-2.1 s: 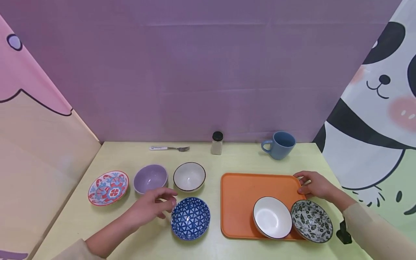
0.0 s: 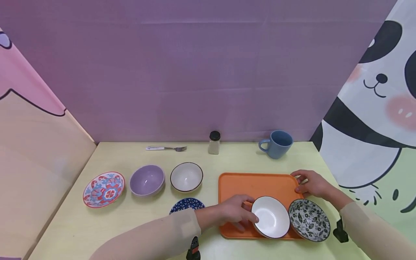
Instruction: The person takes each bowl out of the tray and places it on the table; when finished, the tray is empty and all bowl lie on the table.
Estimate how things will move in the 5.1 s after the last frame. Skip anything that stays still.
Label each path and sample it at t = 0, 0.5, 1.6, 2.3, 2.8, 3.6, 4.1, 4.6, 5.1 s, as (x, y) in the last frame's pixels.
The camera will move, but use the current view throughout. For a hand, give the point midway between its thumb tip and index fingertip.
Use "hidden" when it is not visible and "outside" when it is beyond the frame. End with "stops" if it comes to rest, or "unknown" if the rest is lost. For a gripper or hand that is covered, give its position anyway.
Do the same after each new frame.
white bowl with dark rim: (270, 217) (270, 218) (270, 219) (263, 218) (245, 209) (196, 192) (173, 198) (152, 207) (141, 216)
left hand: (250, 209) (252, 213) (249, 209) (241, 205) (223, 197) (175, 186) (154, 193) (135, 202) (125, 216)

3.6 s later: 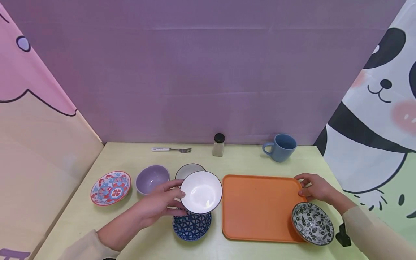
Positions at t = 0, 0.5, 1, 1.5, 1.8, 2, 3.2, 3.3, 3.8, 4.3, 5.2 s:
white bowl with dark rim: (201, 192) (179, 197) (159, 205) (148, 213) (148, 220) (149, 223) (152, 221) stops
left hand: (180, 187) (160, 192) (141, 201) (131, 214) (133, 219) (134, 222) (132, 222) (132, 222) (128, 206) (161, 189) (239, 179)

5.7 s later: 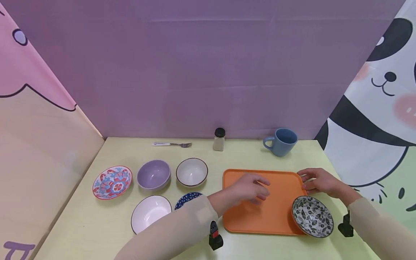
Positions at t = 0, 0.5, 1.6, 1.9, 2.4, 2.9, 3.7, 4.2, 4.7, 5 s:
black and white floral bowl: (313, 217) (313, 217) (313, 217) (313, 217) (311, 217) (303, 216) (292, 204) (278, 200) (255, 195) (236, 193)
left hand: (263, 188) (278, 195) (287, 205) (289, 206) (288, 206) (281, 204) (269, 195) (256, 189) (234, 184) (216, 182)

